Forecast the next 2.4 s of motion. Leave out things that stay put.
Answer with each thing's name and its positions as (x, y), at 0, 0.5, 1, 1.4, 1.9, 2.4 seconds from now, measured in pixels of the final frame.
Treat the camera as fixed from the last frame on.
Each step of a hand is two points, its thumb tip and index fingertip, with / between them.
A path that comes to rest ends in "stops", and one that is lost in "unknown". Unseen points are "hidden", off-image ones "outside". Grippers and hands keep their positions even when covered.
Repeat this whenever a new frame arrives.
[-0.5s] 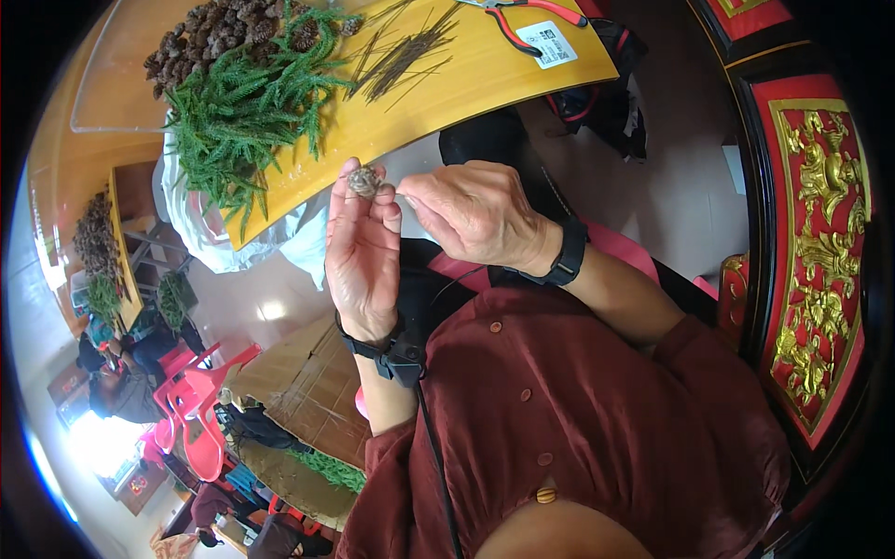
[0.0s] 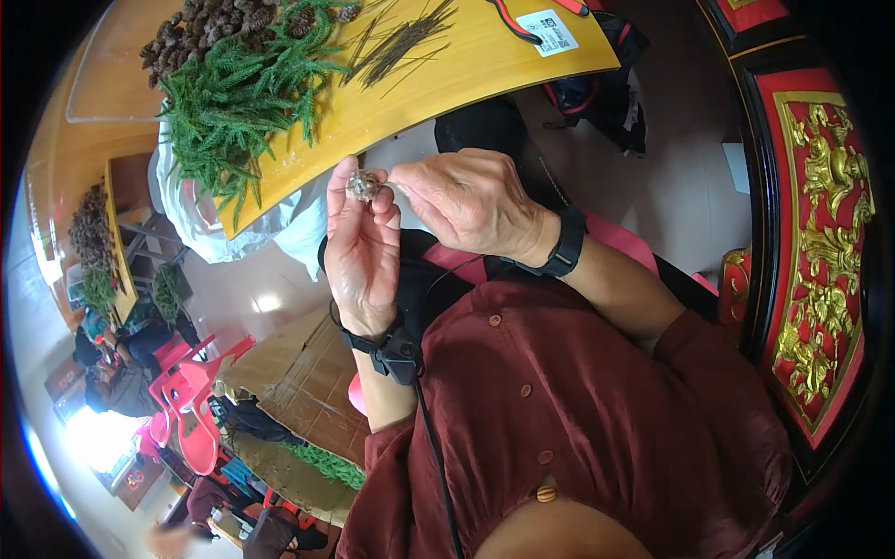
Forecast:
small brown pine cone: (364, 184) (381, 177) (376, 181) (395, 179) (382, 188) (404, 182)
thin brown wire: (387, 184) (399, 174) (392, 175) (387, 177) (388, 185) (416, 175)
left hand: (339, 196)/(352, 160) (358, 184)/(368, 154) (354, 189)/(359, 160) (367, 184)/(373, 159) (347, 189)/(365, 173) (376, 192)/(388, 164)
right hand: (414, 188)/(401, 176) (423, 181)/(409, 171) (426, 178)/(427, 170) (429, 182)/(433, 177) (424, 182)/(428, 177) (433, 168)/(436, 165)

